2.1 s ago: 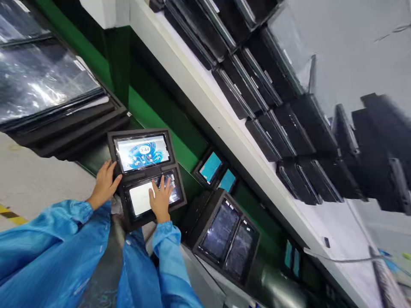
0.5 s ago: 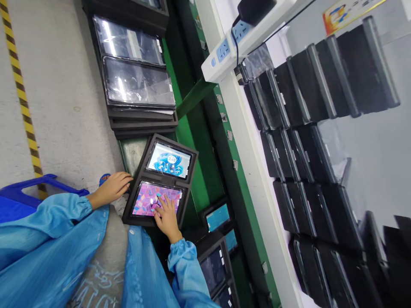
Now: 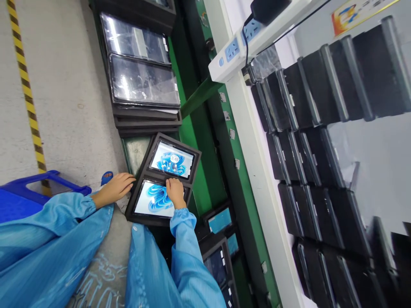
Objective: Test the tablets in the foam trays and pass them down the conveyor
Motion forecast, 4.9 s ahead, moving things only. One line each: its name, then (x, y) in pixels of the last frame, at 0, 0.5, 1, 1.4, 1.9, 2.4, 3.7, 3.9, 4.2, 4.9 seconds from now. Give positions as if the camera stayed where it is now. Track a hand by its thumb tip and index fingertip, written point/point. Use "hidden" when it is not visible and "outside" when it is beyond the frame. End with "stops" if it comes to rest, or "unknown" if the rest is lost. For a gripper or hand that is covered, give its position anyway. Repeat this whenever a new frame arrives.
left hand: (134, 188)/(135, 181) (144, 191)/(147, 184) (148, 189)/(148, 182) (146, 186)/(147, 180) (147, 188)/(149, 181) (151, 189)/(153, 182) (147, 178)/(149, 168) (144, 178)/(146, 168) (143, 178)/(145, 168) (141, 187)/(141, 177)
right hand: (163, 182)/(167, 178) (184, 193)/(187, 190) (181, 216)/(185, 216) (176, 223)/(180, 223) (176, 203)/(178, 193) (161, 188)/(164, 183) (166, 195)/(162, 196) (165, 196)/(163, 197) (166, 194)/(163, 195) (184, 201)/(187, 197)

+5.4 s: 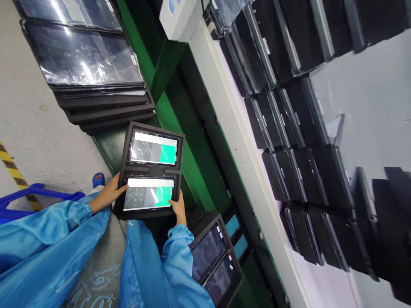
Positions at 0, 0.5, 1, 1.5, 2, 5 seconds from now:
left hand: (129, 183)/(128, 173) (133, 183)/(126, 171) (130, 184)/(126, 171) (128, 184)/(125, 172) (119, 195)/(120, 188) unknown
right hand: (171, 193)/(175, 187) (172, 192)/(174, 187) (172, 191)/(175, 186) (172, 192)/(174, 186) (172, 192)/(174, 187) (185, 190)/(185, 188)

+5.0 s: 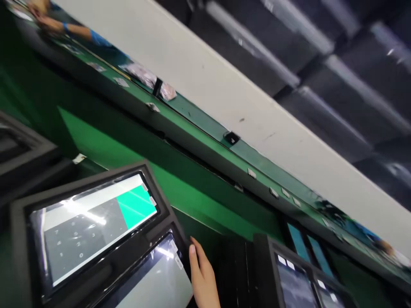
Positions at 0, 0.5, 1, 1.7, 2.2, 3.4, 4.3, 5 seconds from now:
black foam tray with two tablets: (112, 265) (113, 263) (118, 263) (117, 260) (118, 262) (105, 271) stops
black tablet: (151, 289) (128, 298) outside outside outside outside stops
right hand: (193, 241)/(190, 233) (144, 197)/(151, 174) (143, 197)/(147, 180) (145, 201)/(149, 177) (144, 197)/(150, 177) (131, 214)/(124, 211) (150, 196)/(151, 181) (119, 287)/(108, 267)

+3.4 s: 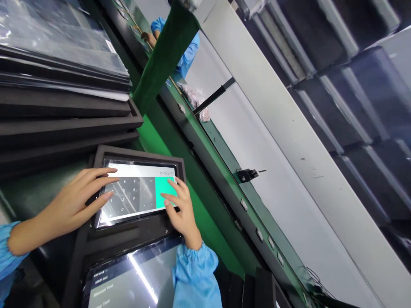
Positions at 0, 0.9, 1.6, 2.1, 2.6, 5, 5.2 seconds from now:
black foam tray with two tablets: (138, 234) (138, 234) (138, 234) (138, 234) (138, 234) (212, 208) (213, 214)
black tablet: (138, 281) (138, 281) (138, 281) (138, 281) (138, 281) (224, 226) (224, 229)
left hand: (108, 192)/(118, 181) (111, 177)/(119, 172) (103, 180)/(112, 175) (101, 185)/(114, 176) (104, 185)/(115, 164) unknown
right hand: (167, 199)/(161, 194) (180, 191)/(183, 180) (154, 252)/(149, 232) outside/(119, 287) (147, 305)/(145, 284) (220, 221)/(219, 221) (222, 223)/(224, 223)

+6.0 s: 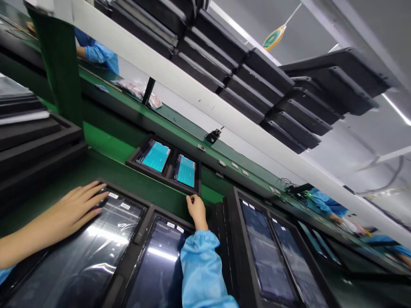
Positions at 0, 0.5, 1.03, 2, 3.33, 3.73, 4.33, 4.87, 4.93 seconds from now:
black foam tray with two tablets: (134, 250) (128, 262) (120, 268) (121, 265) (123, 272) (124, 269) (123, 242) (117, 248) (117, 248)
left hand: (97, 208)/(109, 194) (78, 242)/(86, 223) outside/(15, 279) (12, 290)/(29, 263) unknown
right hand: (186, 196)/(187, 195) (145, 268)/(141, 255) outside (169, 253)/(170, 242) (167, 280)/(173, 255) (182, 272)/(190, 253) (181, 269)/(196, 248) (158, 293)/(155, 279) (160, 295)/(164, 270)

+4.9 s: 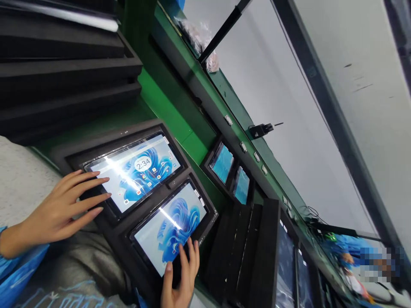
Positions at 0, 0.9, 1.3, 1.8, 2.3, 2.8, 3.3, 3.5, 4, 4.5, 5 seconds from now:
black foam tray with two tablets: (148, 207) (145, 201) (151, 203) (157, 200) (158, 197) (158, 197) (159, 195) (158, 195) (159, 197) (159, 197) (154, 198)
right hand: (171, 261)/(179, 243) (187, 262)/(206, 255) (217, 206)/(223, 196) (178, 151)/(177, 137) (178, 150)/(180, 128) (177, 154)/(180, 130) (177, 155)/(180, 129) (178, 152)/(180, 129) (177, 153)/(180, 130) (177, 151)/(178, 132) (179, 149)/(178, 132)

